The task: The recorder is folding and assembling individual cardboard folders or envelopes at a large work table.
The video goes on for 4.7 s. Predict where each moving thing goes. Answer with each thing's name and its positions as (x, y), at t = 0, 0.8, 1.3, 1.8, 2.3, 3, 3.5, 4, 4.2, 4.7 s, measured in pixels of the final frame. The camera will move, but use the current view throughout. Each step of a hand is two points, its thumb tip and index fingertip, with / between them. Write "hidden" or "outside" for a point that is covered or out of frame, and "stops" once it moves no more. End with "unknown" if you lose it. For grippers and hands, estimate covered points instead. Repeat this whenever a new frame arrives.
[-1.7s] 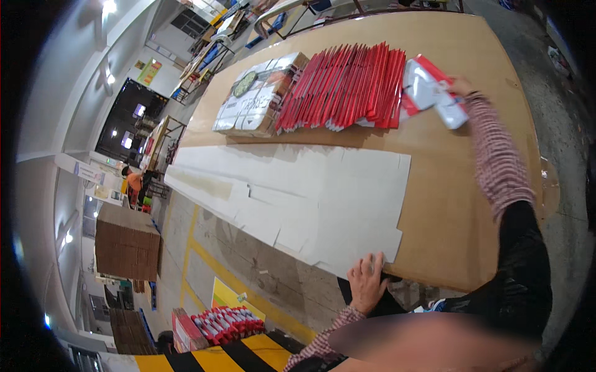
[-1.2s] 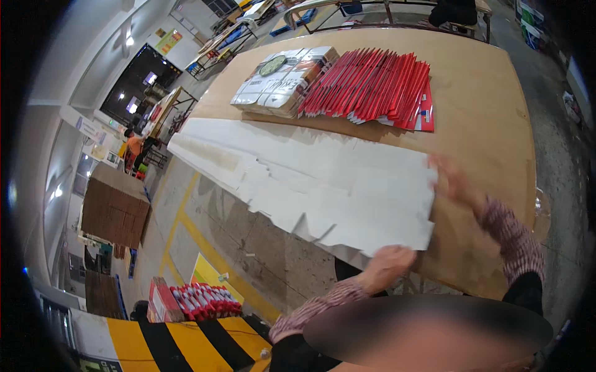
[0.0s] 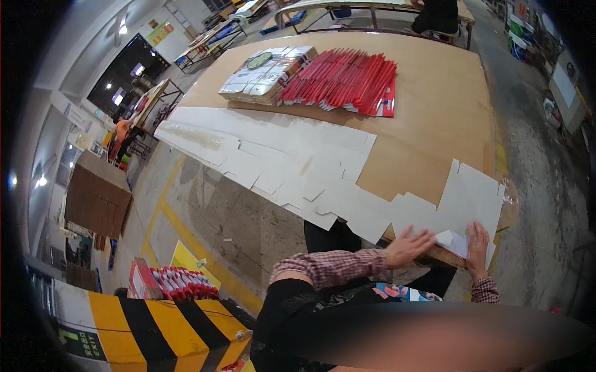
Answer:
red and white cardboard carton: (456, 212) (479, 230) (458, 195) (439, 206) (441, 217) (447, 216) (447, 211) (423, 175) (423, 115) (391, 104)
red and white cardboard carton: (333, 163) (333, 163) (333, 163) (333, 163) (333, 163) (333, 163) (333, 163) (333, 163) (329, 171) (356, 170)
left hand: (416, 251)/(432, 237) (430, 291)/(457, 255) (388, 228)/(385, 223) (373, 237)/(379, 222) (345, 228)/(334, 223) (407, 245)/(407, 206) (405, 226)/(414, 206) (376, 220)/(368, 197) (334, 235)/(323, 211) (370, 227)/(382, 211)
right hand: (469, 241)/(469, 226) (488, 256)/(497, 252) (445, 231)/(456, 206) (400, 241)/(399, 219) (399, 259)/(395, 236) (415, 251)/(420, 225) (466, 243)/(472, 233) (466, 193)/(465, 176) (441, 126)/(439, 116) (388, 157)/(386, 143)

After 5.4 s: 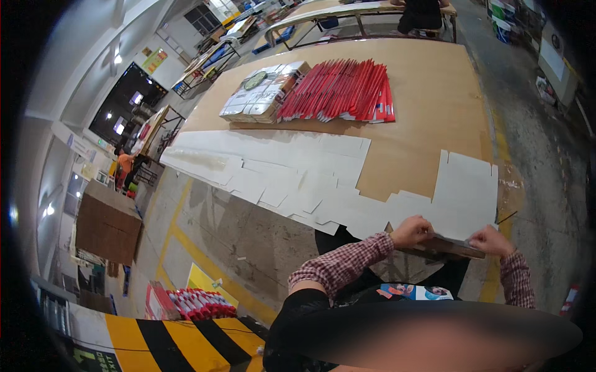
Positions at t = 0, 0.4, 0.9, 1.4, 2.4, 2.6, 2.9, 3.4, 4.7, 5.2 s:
red and white cardboard carton: (456, 203) (460, 201) (462, 204) (450, 184) (451, 199) (451, 207) (456, 211) (457, 209) (460, 175) (441, 161)
left hand: (427, 240)/(432, 230) (423, 244)/(436, 229) (424, 252)/(438, 230) (413, 255)/(423, 231) (368, 248)/(383, 230) (359, 238)/(342, 224) (368, 227)/(362, 223) (420, 246)/(417, 202) (430, 230)/(427, 201) (425, 212)/(419, 192)
right hand: (471, 245)/(469, 240) (474, 230)/(473, 215) (493, 233)/(504, 217) (452, 219)/(454, 194) (414, 239)/(409, 221) (414, 249)/(408, 230) (414, 250)/(408, 229) (435, 246)/(435, 219) (444, 222)/(454, 214) (441, 227)/(451, 209)

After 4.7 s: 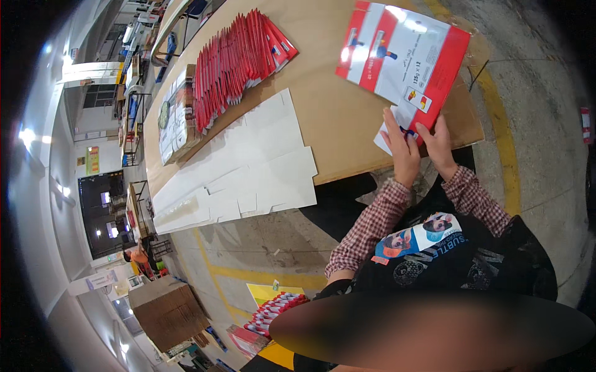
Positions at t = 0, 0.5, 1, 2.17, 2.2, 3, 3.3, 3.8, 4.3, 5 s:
red and white cardboard carton: (406, 63) (371, 65) (363, 62) (283, 48) stops
red and white cardboard carton: (275, 151) (275, 151) (275, 151) (286, 139) (305, 129) (444, 112) (434, 95) (443, 88) (445, 93) (417, 95)
left hand: (410, 138)/(388, 111) (390, 131)/(370, 112) (391, 125)/(376, 108) (348, 171)/(346, 164) (369, 165)/(366, 159) (387, 158)/(396, 133) (415, 150)/(417, 131) (433, 142)/(432, 122) (409, 152)/(411, 131) (396, 176)/(390, 151)
right hand: (420, 122)/(426, 106) (418, 135)/(419, 107) (422, 129)/(423, 105) (326, 65)/(314, 58) (348, 87)/(332, 79) (451, 183)/(441, 141) (475, 138)/(467, 131) (454, 112)/(448, 88) (453, 122)/(446, 96) (444, 123)/(422, 99)

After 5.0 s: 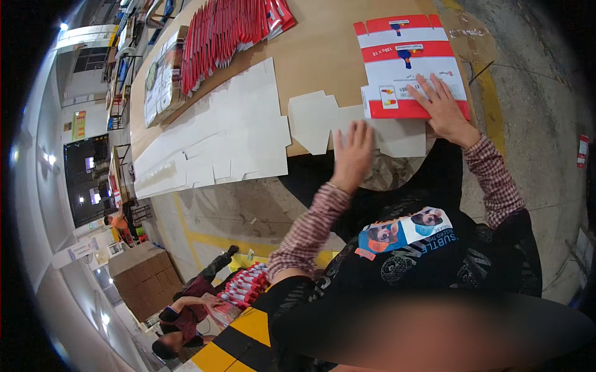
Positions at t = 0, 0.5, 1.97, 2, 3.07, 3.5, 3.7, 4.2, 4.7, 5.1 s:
red and white cardboard carton: (410, 76) (410, 75) (415, 92) (416, 93) (416, 93) (418, 95) (419, 95) (415, 90) (423, 85) (424, 88)
left hand: (377, 155)/(374, 130) (363, 107)/(356, 101) (325, 147)/(326, 146) (326, 147)/(327, 146) (327, 164)/(328, 154) (343, 157)/(335, 150) (335, 146)/(332, 145) (345, 140)/(329, 134) (388, 145)/(368, 97) (392, 145)/(374, 102)
right hand: (435, 109)/(415, 82) (427, 118)/(421, 91) (402, 152)/(383, 131) (402, 153)/(383, 131) (397, 154)/(380, 133) (398, 154)/(378, 133) (398, 155)/(379, 134) (394, 158)/(376, 135) (417, 133)/(402, 102) (408, 148)/(402, 114)

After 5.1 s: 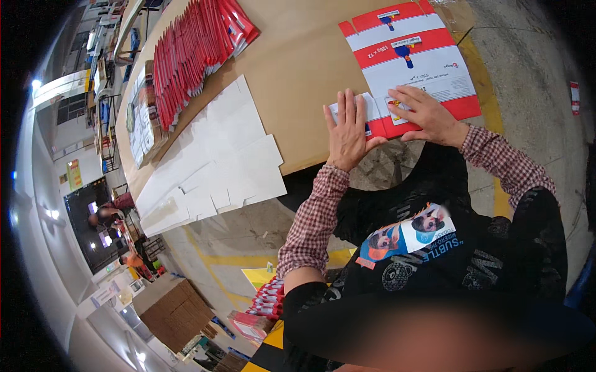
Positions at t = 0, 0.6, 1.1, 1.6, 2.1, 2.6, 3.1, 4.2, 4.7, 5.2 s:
red and white cardboard carton: (410, 73) (407, 69) (344, 54) (250, 8) (247, 16) (242, 32) stops
red and white cardboard carton: (236, 144) (236, 144) (236, 144) (238, 139) (369, 91) (400, 76) (421, 63) (438, 65) (383, 66) (396, 68)
left hand: (387, 138)/(359, 97) (366, 110)/(350, 84) (317, 148)/(289, 139) (289, 171)/(282, 163) (424, 142)/(423, 129) (389, 144)/(393, 123) (401, 131)/(403, 103) (448, 164)/(438, 109) (349, 121)/(337, 118) (343, 165)/(344, 146)
right hand: (405, 139)/(392, 105) (491, 86)/(481, 76) (402, 15)/outside outside (435, 136)/(408, 98) (459, 131)/(436, 105) (439, 84)/(428, 63) (442, 93)/(444, 65) (403, 112)/(388, 78) (380, 143)/(357, 121)

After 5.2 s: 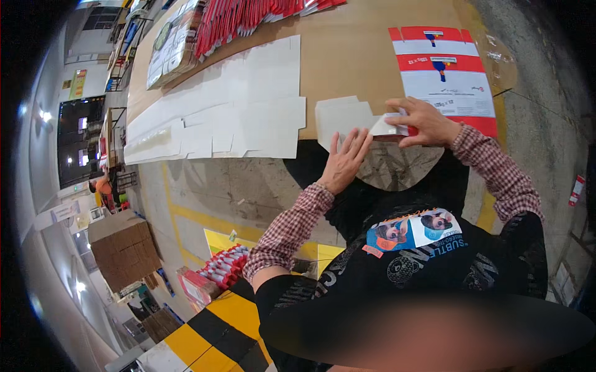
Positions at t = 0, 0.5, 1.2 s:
left hand: (357, 155)/(366, 138) (344, 137)/(329, 136) (415, 141)/(399, 97)
right hand: (401, 146)/(388, 119) (406, 160)/(391, 133) (432, 141)/(426, 112)

